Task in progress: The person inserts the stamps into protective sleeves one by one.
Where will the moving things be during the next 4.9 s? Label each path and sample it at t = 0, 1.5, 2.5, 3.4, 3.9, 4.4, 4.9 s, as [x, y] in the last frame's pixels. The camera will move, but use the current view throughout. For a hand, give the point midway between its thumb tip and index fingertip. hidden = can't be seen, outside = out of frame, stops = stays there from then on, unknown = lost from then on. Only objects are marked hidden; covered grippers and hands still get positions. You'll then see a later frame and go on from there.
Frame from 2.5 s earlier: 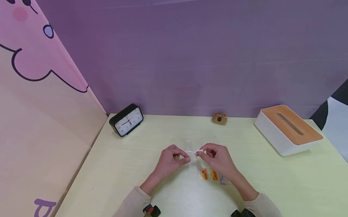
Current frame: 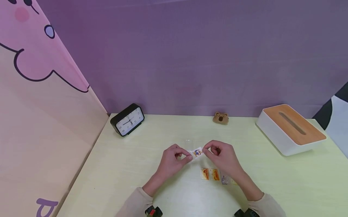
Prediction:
white and purple stamp: [197, 153] [192, 153] [190, 157] [175, 143] stops
clear protective sleeve: [195, 154] [192, 153] [190, 157] [175, 143] stops
left hand: [197, 156] [197, 154] [194, 156] [179, 144] [177, 141] [185, 143] [194, 144]
right hand: [208, 150] [204, 151] [207, 157] [210, 167] stops

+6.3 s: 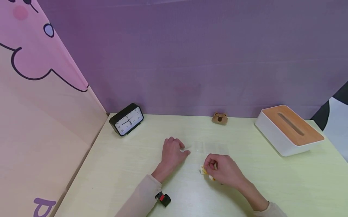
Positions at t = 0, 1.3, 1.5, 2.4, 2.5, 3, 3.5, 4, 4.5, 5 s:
orange stamp: [204, 171] [204, 155] [203, 151] [200, 152] [200, 152] [201, 149] stops
clear protective sleeve: [188, 147] [191, 155] stops
left hand: [192, 149] [194, 156] stops
right hand: [212, 166] [213, 153] [212, 151] [209, 152] stops

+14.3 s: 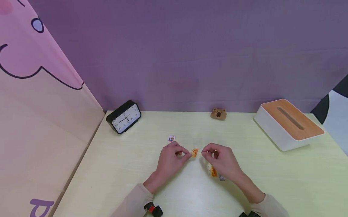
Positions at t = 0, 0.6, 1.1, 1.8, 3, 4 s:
orange stamp: [195, 153] [185, 142] [184, 141] hidden [184, 139] [184, 139]
orange stamp: [213, 172] [213, 172] [213, 172] [212, 172] [209, 172] [206, 155]
clear protective sleeve: [195, 153] [185, 142] [184, 141] hidden [184, 139] [184, 139]
clear protective sleeve: hidden [198, 143] [198, 143] [198, 143] [199, 148] [197, 158]
left hand: [196, 153] [187, 142] [186, 139] [199, 141] [202, 148] [199, 157]
right hand: [208, 153] [214, 159] [215, 159] [216, 166] [218, 166] [213, 153]

